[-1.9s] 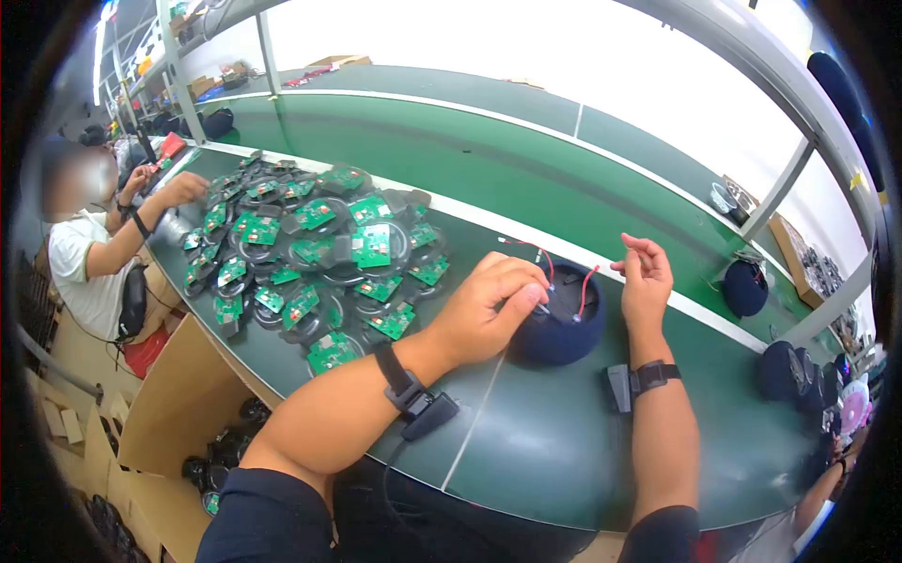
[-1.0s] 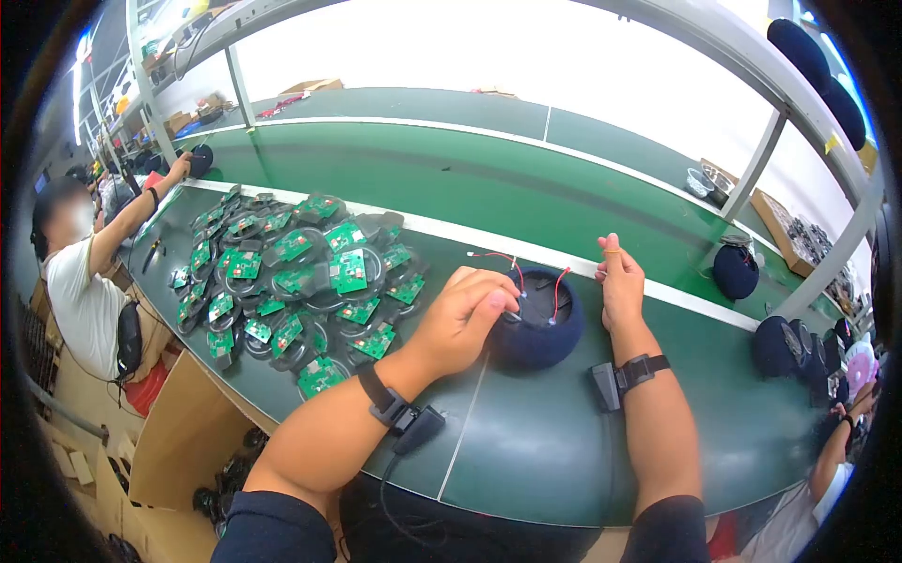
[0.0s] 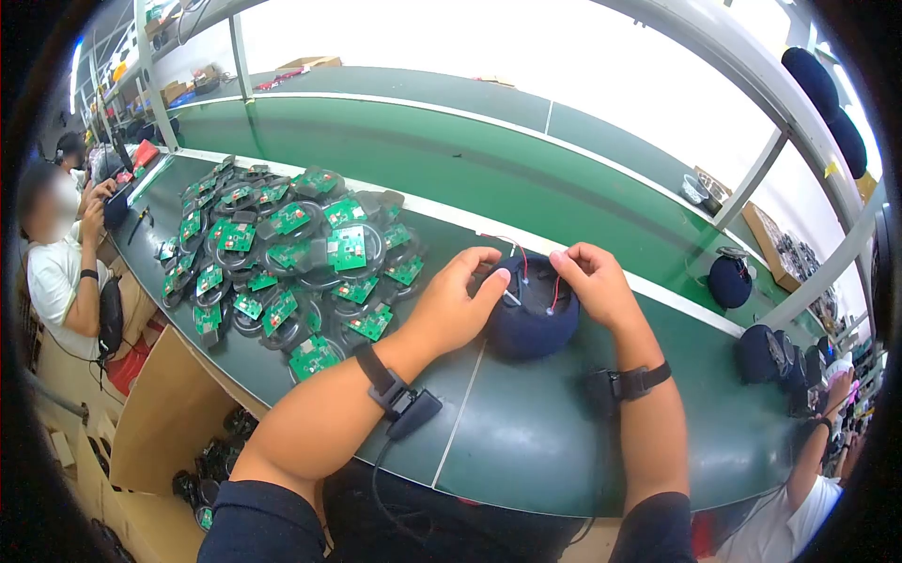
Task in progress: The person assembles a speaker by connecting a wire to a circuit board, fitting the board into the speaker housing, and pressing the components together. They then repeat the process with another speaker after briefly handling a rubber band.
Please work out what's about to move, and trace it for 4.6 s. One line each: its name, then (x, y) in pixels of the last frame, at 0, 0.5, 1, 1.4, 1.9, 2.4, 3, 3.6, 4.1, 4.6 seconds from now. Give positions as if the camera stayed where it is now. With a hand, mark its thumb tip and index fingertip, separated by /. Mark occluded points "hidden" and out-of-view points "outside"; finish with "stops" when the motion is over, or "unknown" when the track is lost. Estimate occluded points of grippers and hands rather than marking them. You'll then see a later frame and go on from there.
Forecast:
navy round speaker housing with wires: (533, 308) (525, 312) (519, 321) (526, 348) (530, 346) (538, 358) (533, 367) (537, 375) (551, 355) (557, 361)
green circuit board on round black plate: (348, 248) (348, 248) (348, 248) (364, 249) (368, 230) (509, 258) (529, 282) (523, 274) (527, 287) (545, 295)
left hand: (502, 281)/(494, 264) (505, 275)/(496, 258) (414, 256)/(418, 237) (360, 256)/(350, 216) (376, 250)/(368, 209) (490, 221)/(489, 207) (501, 271)/(509, 234) (501, 266)/(503, 228) (507, 291)/(486, 227) (527, 307)/(508, 240)
right hand: (554, 260)/(555, 264) (561, 300)/(577, 299) (524, 319)/(531, 307) (527, 345)/(531, 334) (525, 340)/(526, 330) (545, 361)/(544, 349) (543, 374)/(542, 364) (541, 366)/(537, 354) (572, 337)/(561, 338) (574, 331)/(573, 326)

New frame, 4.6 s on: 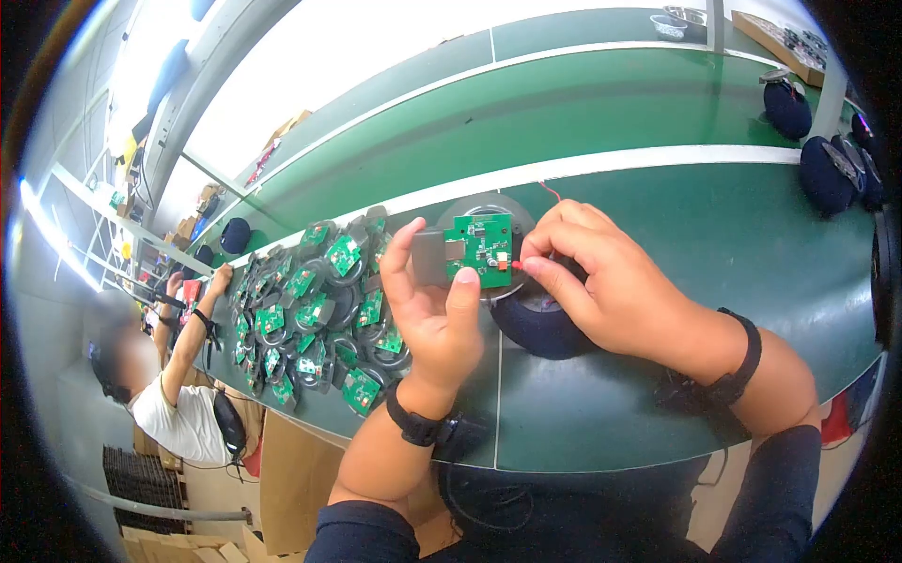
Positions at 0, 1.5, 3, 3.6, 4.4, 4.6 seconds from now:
green circuit board on round black plate: (481, 249) (502, 245) (470, 265) (470, 260) (484, 259) (487, 255)
left hand: (468, 271)/(408, 219) (478, 267)/(453, 214) (458, 276)/(417, 230) (470, 273)/(422, 224) (470, 274)/(417, 224) (476, 274)/(428, 221)
right hand: (535, 271)/(536, 264) (533, 273)/(537, 265) (548, 215)/(529, 206) (535, 268)/(528, 250) (534, 278)/(536, 269) (533, 275)/(537, 265)

